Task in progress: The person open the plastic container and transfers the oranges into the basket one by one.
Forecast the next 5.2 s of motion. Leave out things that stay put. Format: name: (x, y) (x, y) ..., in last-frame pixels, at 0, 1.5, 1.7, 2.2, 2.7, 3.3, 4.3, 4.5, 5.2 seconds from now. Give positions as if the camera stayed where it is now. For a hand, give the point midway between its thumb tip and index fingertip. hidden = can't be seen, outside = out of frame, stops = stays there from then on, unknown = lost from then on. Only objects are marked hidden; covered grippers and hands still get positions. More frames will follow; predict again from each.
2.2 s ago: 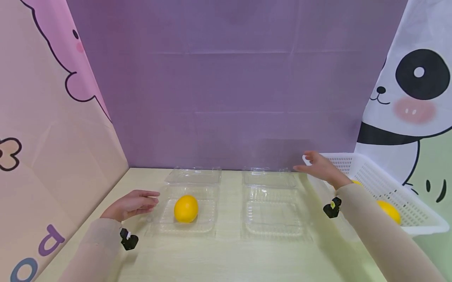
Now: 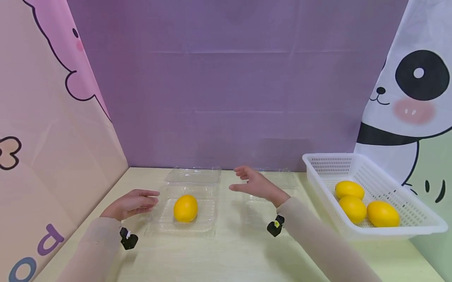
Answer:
right hand: (226, 178) (196, 190) (193, 192) (185, 196) (183, 200) (179, 203) (179, 205) (179, 205) (179, 199)

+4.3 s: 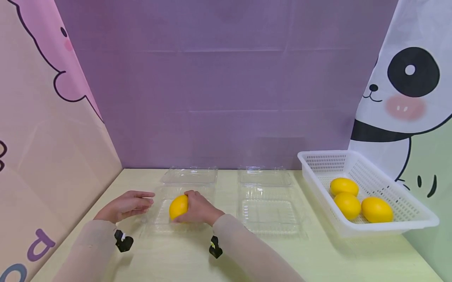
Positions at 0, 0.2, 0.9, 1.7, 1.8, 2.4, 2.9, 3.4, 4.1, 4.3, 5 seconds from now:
yellow-orange citrus fruit: (180, 208) (180, 208) (180, 203) (184, 198) (184, 198) (189, 195) (196, 193) (203, 191) (217, 187) (223, 185) (241, 179)
right hand: (175, 206) (175, 206) (175, 199) (177, 194) (178, 194) (183, 193) (189, 190) (196, 189) (210, 185) (215, 183) (233, 178)

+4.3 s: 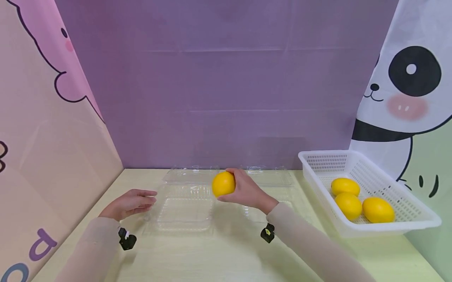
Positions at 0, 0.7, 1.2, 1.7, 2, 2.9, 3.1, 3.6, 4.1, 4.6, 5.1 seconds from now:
yellow-orange citrus fruit: (223, 185) (242, 179) (255, 175) (269, 172) (279, 168) (299, 161) (304, 160) (314, 160) (320, 162) (324, 165) (325, 180)
right hand: (216, 183) (233, 178) (246, 174) (260, 170) (270, 166) (289, 159) (294, 158) (301, 157) (309, 159) (313, 162) (314, 164)

